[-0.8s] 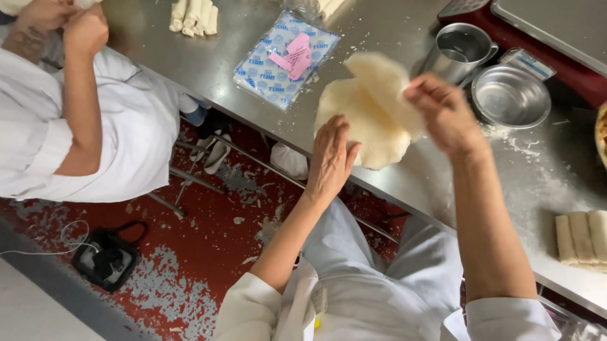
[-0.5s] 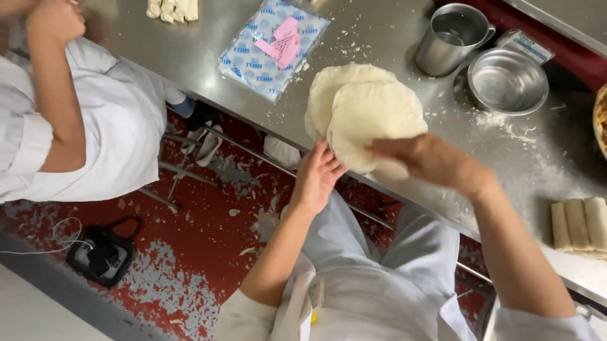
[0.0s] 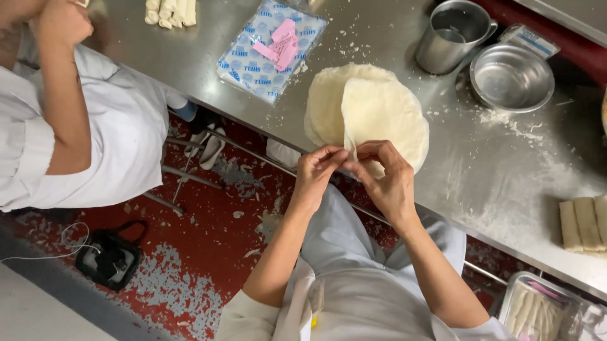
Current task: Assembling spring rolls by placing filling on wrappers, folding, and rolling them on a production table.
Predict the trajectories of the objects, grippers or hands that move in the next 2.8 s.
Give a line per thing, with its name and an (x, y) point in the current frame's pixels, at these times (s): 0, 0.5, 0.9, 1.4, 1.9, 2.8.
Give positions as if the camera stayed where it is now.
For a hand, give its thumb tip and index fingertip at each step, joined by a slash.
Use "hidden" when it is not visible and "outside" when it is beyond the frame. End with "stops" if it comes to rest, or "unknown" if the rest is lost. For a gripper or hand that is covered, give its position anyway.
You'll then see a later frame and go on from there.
thin stack of spring roll wrappers: (383, 123) (379, 123) (410, 134) (446, 113) (408, 161) (415, 156)
single round spring roll wrapper: hidden hidden (347, 137) (347, 112) (358, 103) (358, 103)
left hand: (344, 152)/(348, 152) (362, 138)/(343, 121) (320, 113)/(324, 112) (374, 114)/(375, 84) (351, 168)/(369, 160) (372, 178)/(372, 178)
right hand: (346, 164)/(357, 152) (371, 148)/(376, 150) (448, 109)/(441, 111) (500, 108)/(482, 89) (434, 163)/(419, 137) (380, 187)/(377, 185)

